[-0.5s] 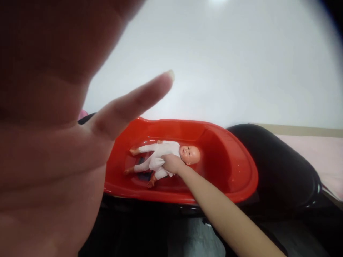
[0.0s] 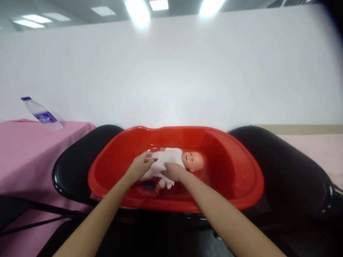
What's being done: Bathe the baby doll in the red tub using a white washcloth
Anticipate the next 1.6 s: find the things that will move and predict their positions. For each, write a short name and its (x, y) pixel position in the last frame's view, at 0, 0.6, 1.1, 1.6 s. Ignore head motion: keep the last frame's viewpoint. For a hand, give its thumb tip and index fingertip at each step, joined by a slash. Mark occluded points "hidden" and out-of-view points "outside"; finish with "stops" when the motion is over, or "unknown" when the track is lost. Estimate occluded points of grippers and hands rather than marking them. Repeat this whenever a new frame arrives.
white washcloth: (160, 171) (157, 177) (168, 180) hidden
left hand: (154, 161)/(154, 155) (147, 159)/(146, 156) (144, 163)/(143, 161) unknown
right hand: (162, 172)/(163, 169) (164, 178)/(160, 173) (170, 170)/(168, 164) unknown

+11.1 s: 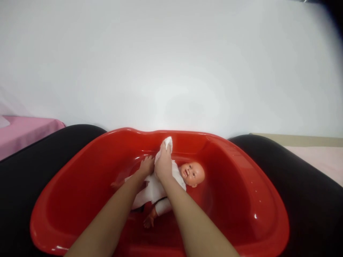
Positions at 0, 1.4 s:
white washcloth: (165, 148) (157, 164)
right hand: (161, 157)/(163, 141) (160, 165)/(156, 153)

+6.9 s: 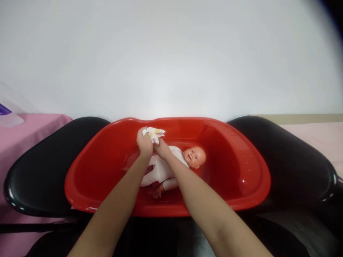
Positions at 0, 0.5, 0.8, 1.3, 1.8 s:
white washcloth: (154, 134) (192, 248) outside outside (201, 213)
right hand: (153, 146)/(155, 140) (205, 212)/(202, 212) outside (253, 229)/(238, 229) (231, 238)/(221, 226)

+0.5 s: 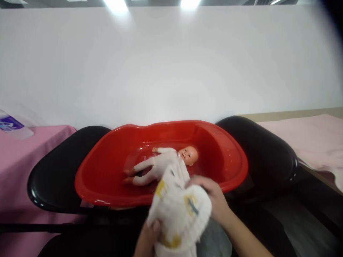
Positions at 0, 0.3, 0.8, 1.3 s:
white washcloth: (178, 216) outside (191, 249) (190, 197)
right hand: (189, 190)/(186, 191) outside (221, 198)/(215, 203) (212, 213)/(206, 206)

